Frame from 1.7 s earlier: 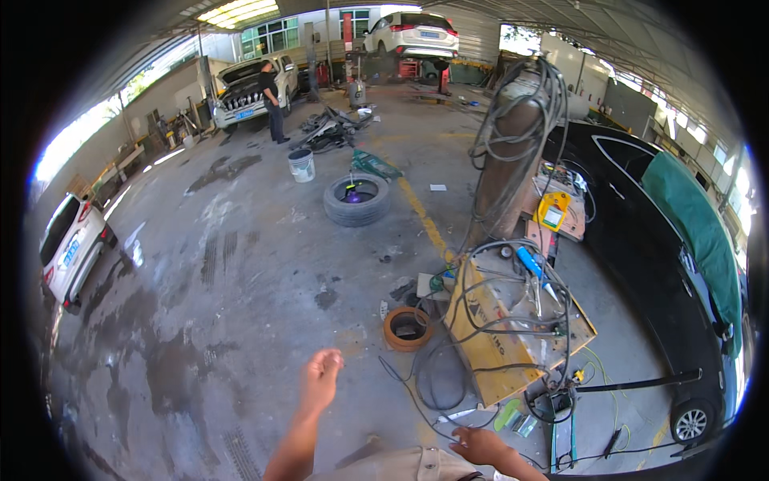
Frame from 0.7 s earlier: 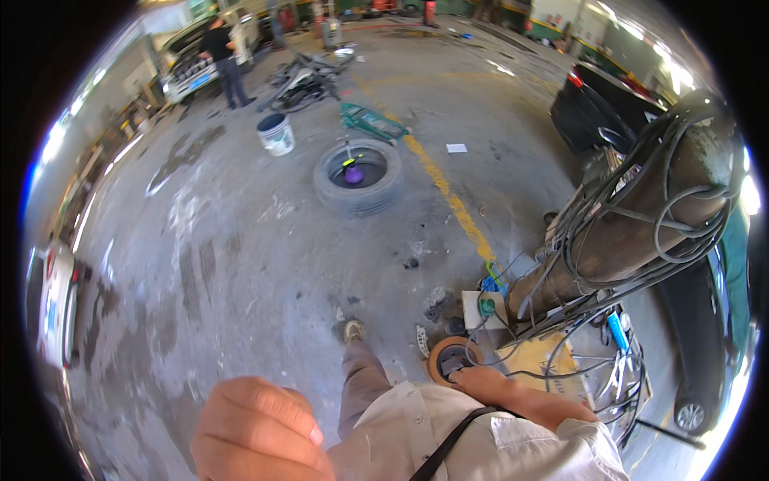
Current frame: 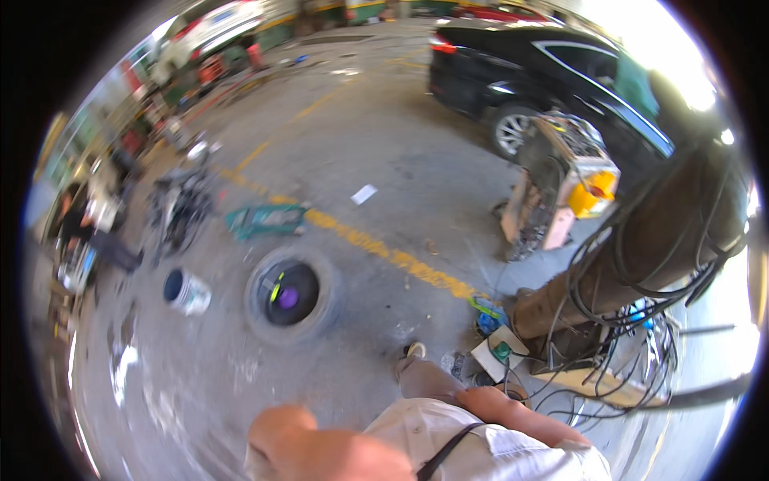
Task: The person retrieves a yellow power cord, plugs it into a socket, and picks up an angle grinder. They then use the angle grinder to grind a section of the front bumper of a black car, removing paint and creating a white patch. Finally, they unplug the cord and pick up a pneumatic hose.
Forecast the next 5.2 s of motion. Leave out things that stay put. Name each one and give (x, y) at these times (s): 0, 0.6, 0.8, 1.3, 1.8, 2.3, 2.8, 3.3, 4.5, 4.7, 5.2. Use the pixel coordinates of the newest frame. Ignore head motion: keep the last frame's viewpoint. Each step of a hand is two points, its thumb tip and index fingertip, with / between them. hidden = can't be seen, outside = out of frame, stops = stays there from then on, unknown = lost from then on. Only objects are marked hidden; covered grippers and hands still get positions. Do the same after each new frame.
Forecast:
blue spot welding gun with cable: hidden (539, 116) (539, 116) (539, 116) (539, 116) (538, 115) (535, 119) (534, 100) (564, 104) (570, 96) (560, 92)
left hand: outside (334, 154)/(355, 163) (339, 102)/(360, 111) (384, 54)/(398, 70) (448, 65)/(445, 69) (484, 69)/(483, 69) (532, 80)/(534, 81) (552, 101)/(564, 103) (549, 92)/(547, 92) (554, 85)/(551, 86) (550, 77)/(546, 80)
right hand: (461, 405)/(463, 401) (456, 290)/(459, 292) (457, 252)/(461, 257) (453, 225)/(453, 237) (476, 117)/(480, 120) (532, 120)/(542, 127) (546, 130)/(555, 135) (546, 113)/(553, 119) (531, 132)/(527, 137) (535, 139)/(531, 152) (537, 134)/(534, 143)

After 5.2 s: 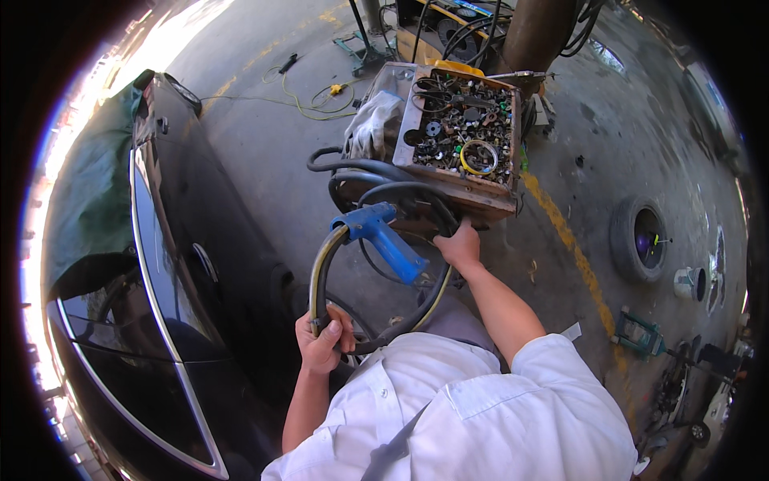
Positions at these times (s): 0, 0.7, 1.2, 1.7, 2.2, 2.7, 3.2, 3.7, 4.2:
blue spot welding gun with cable: (377, 233) (337, 261) (323, 272) hidden hidden hidden hidden hidden (295, 93)
black ground cable with clamp: (367, 167) (331, 243) (300, 260) (231, 179) hidden hidden hidden (303, 134) (301, 108)
left hand: (334, 323)/(341, 330) (313, 273)/(332, 282) (271, 301)/(304, 285) (171, 246)/(201, 204) (335, 128)/(365, 142) (385, 119)/(405, 143) (376, 98)/(392, 121) (285, 70)/(301, 83) (302, 48)/(307, 63)
right hand: (438, 236)/(461, 222) (378, 267)/(377, 250) (330, 299)/(334, 281) (227, 213)/(239, 204) (406, 238)/(414, 247) (434, 218)/(455, 219) (435, 258)/(441, 265) (354, 237)/(364, 258) (286, 251)/(285, 265)

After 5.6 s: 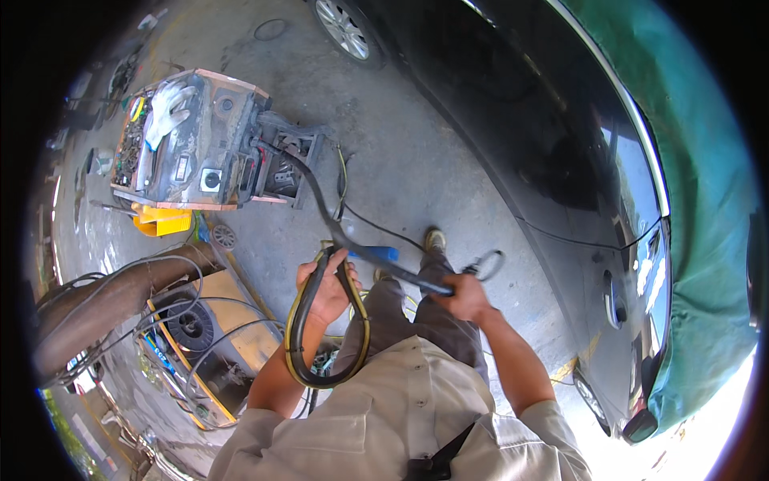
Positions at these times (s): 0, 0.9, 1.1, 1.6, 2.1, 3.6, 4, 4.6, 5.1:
blue spot welding gun with cable: (373, 254) (319, 324) (342, 339) (488, 373) (521, 386) (482, 384) (449, 413) (470, 414) (491, 414)
black ground cable with clamp: (379, 262) (422, 245) (422, 229) (415, 204) (415, 204) (415, 204) (415, 204) (418, 242) (445, 230)
left hand: (310, 261)/(339, 256) (275, 348)/(295, 330) (302, 366)/(318, 355) (407, 445)/(415, 433) (461, 455)/(471, 447) (336, 228)/(332, 221) (440, 249)/(441, 245) (460, 253)/(462, 252) (517, 302)/(514, 302)
right hand: (433, 297)/(442, 294) (460, 306)/(463, 305) (483, 347)/(482, 348) (489, 370)/(493, 352) (503, 399)/(512, 357) (463, 396)/(467, 389) (438, 420)/(442, 418) (445, 404)/(448, 405) (478, 411)/(490, 410)

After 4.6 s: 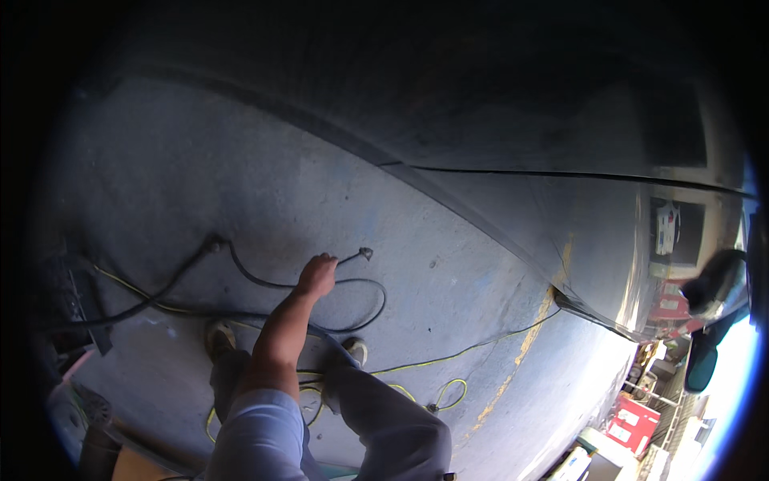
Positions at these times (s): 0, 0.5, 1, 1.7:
blue spot welding gun with cable: outside outside (632, 479) (711, 392)
black ground cable with clamp: (270, 284) (158, 405) (411, 454) (455, 305)
right hand: outside outside outside/(638, 470) (693, 430)/(711, 397)

